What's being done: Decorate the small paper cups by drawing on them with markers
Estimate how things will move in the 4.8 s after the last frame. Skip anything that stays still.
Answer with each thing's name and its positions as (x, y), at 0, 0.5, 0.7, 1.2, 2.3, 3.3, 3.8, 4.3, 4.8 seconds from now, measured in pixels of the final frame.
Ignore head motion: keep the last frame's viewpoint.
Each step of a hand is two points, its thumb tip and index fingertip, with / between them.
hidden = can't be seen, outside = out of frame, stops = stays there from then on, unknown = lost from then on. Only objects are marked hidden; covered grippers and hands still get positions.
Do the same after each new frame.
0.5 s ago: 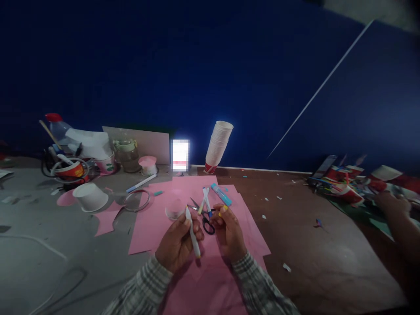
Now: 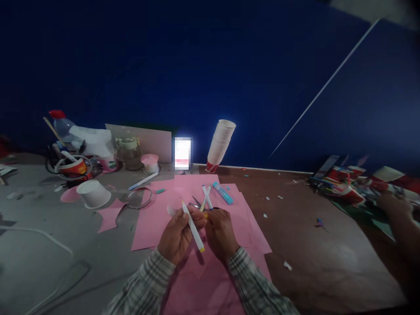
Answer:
small white paper cup with pink top: (175, 206) (175, 206) (175, 206) (175, 206) (184, 205) (187, 201) stops
white marker with yellow end: (194, 227) (193, 228) (196, 233) (225, 227) (201, 216) (234, 221) (218, 225) (214, 224) (217, 224)
left hand: (192, 212)/(192, 211) (191, 210)/(191, 212) (197, 215)/(197, 218) (190, 212)/(189, 224) (179, 211)/(178, 198) (187, 213)/(186, 196) (187, 213)/(186, 199) (187, 213)/(185, 195) (184, 210)/(181, 195)
right hand: (207, 217)/(203, 223) (204, 229)/(203, 208) (197, 238)/(202, 213) (215, 222)/(211, 210) (193, 216)/(190, 203) (232, 217)/(218, 202) (208, 217)/(202, 216) (204, 217)/(199, 217) (209, 215)/(203, 212)

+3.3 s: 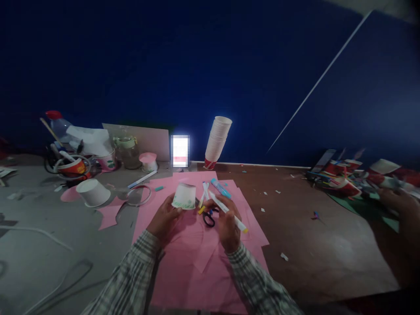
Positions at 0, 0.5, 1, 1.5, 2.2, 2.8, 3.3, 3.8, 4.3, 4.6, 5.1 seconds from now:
small white paper cup with pink top: (184, 197) (186, 197) (186, 197) (183, 196) (170, 187) (179, 200) (181, 204) stops
white marker with yellow end: (230, 214) (215, 219) (211, 218) (214, 218) (223, 217) (214, 211) (210, 211) (215, 211) (216, 208) (205, 211) (205, 212)
left hand: (184, 208)/(184, 192) (184, 208)/(184, 195) (185, 209)/(183, 192) (181, 206)/(179, 191) (169, 196)/(168, 189) (183, 208)/(177, 192) (181, 216)/(181, 198) (165, 204)/(167, 200) (164, 197)/(163, 205) (158, 197)/(160, 200) (151, 193)/(152, 191)
right hand: (228, 211)/(214, 197) (205, 212)/(199, 211) (201, 212)/(196, 212) (206, 209)/(200, 207) (213, 206)/(210, 197) (202, 208)/(205, 195) (200, 209)/(200, 198) (205, 205)/(205, 196) (207, 202)/(206, 195) (204, 212)/(198, 203) (203, 215)/(198, 206)

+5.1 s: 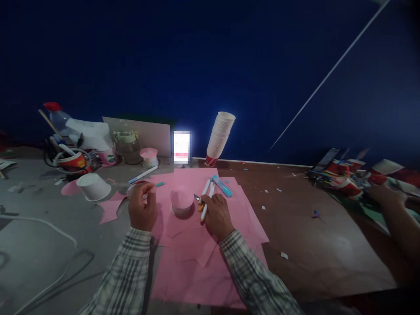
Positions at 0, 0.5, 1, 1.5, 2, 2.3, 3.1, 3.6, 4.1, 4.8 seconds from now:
white marker with yellow end: (205, 208) (201, 213) (200, 212) (217, 211) (226, 208) (223, 204) (213, 212) (213, 214) (212, 216) (212, 183)
yellow marker cap: (201, 207) (201, 207) (200, 207) (200, 206) (187, 209) (177, 203) (183, 206) (186, 209) (189, 217) (193, 194)
left hand: (153, 188)/(153, 186) (158, 195)/(160, 192) (176, 207)/(183, 203) (201, 219)/(207, 212) (193, 209)/(190, 210) (184, 203)/(182, 199) (182, 200)/(185, 205) (188, 203)/(192, 208) (191, 217)/(195, 214) (163, 195)/(157, 187)
right hand: (203, 211)/(199, 202) (199, 209)/(194, 203) (200, 208)/(194, 209) (205, 209)/(207, 203) (220, 206)/(210, 197) (233, 203)/(212, 196) (215, 210)/(199, 211) (208, 212)/(194, 211) (208, 211)/(192, 212) (207, 182)/(202, 176)

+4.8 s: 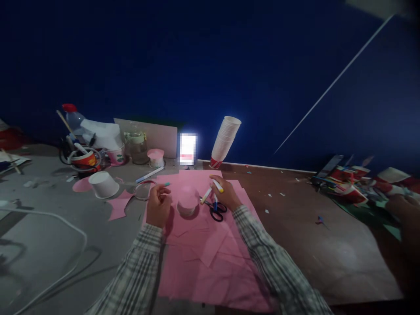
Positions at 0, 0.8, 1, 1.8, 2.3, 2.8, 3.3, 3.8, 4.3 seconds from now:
small white paper cup with pink top: (188, 202) (188, 202) (188, 202) (188, 202) (188, 202) (188, 202) (188, 202) (191, 203) (198, 196)
white marker with yellow end: (217, 185) (204, 181) stops
yellow marker cap: (200, 193) (204, 174) stops
white marker with blue end: (215, 198) (216, 191) (221, 190) (192, 207) (161, 191) (205, 220) (241, 203) (215, 199) (222, 198)
blue marker cap: (215, 206) (216, 205) (215, 206) (210, 215) (206, 222) (210, 210) (212, 201) stops
left hand: (170, 194)/(164, 187) (176, 202)/(176, 194) (193, 214)/(196, 211) (198, 214)/(202, 226) (158, 183)/(164, 194) (206, 216)/(208, 233) (172, 194)/(174, 193) (183, 214)/(185, 200) (195, 206)/(198, 196)
right hand: (212, 184)/(207, 177) (211, 204)/(215, 193) (223, 199)/(221, 190) (199, 226)/(186, 226) (206, 225)/(198, 231) (219, 201)/(209, 206) (251, 190)/(233, 197) (211, 203)/(208, 192) (216, 205)/(217, 190)

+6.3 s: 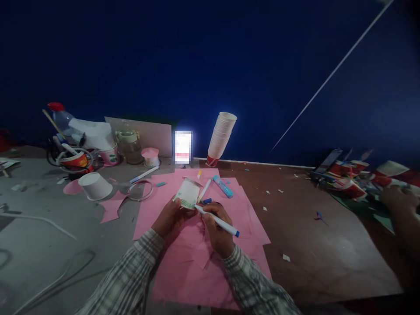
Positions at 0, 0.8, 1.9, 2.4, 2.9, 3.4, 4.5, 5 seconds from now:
left hand: (181, 197)/(190, 198) (183, 199)/(191, 197) (185, 198)/(191, 192) (185, 199)/(190, 196) (186, 199)/(190, 197) (186, 199)/(189, 196) (178, 195)/(182, 192) (182, 197)/(188, 195)
right hand: (205, 213)/(202, 212) (202, 214)/(198, 213) (201, 214)/(197, 214) (201, 213)/(197, 215) (201, 213)/(197, 215) (201, 213)/(197, 215) (217, 212)/(209, 199) (203, 217)/(191, 212)

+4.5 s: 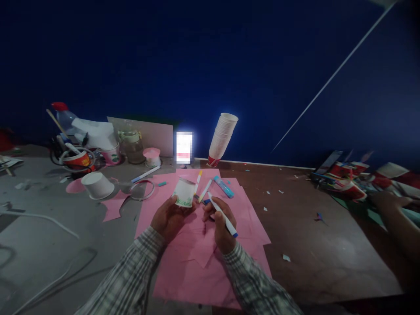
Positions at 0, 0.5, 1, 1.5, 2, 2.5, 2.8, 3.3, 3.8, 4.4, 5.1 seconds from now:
small white paper cup with pink top: (184, 192) (187, 194) (187, 194) (187, 194) (185, 192) (183, 192) (182, 192) (182, 192) (186, 194) (193, 198) (193, 201)
white marker with blue end: (224, 218) (213, 226) (213, 224) (213, 224) (219, 220) (220, 219) (219, 217) (218, 220) (220, 218) (222, 207) (218, 209)
left hand: (179, 194)/(183, 192) (184, 197)/(189, 195) (184, 197)/(189, 193) (185, 197)/(189, 192) (180, 194)/(184, 193) (174, 190)/(188, 191) (172, 190)/(188, 191) (172, 190)/(188, 190) (177, 190)/(190, 192) (198, 207)/(192, 192) (203, 216)/(199, 199)
right hand: (218, 212)/(210, 199) (204, 216)/(193, 211) (202, 215)/(193, 210) (202, 214)/(194, 210) (211, 214)/(204, 205) (211, 212)/(208, 198) (210, 212)/(208, 198) (210, 213)/(207, 199) (211, 211)/(210, 197) (213, 202)/(216, 191) (206, 209)/(212, 192)

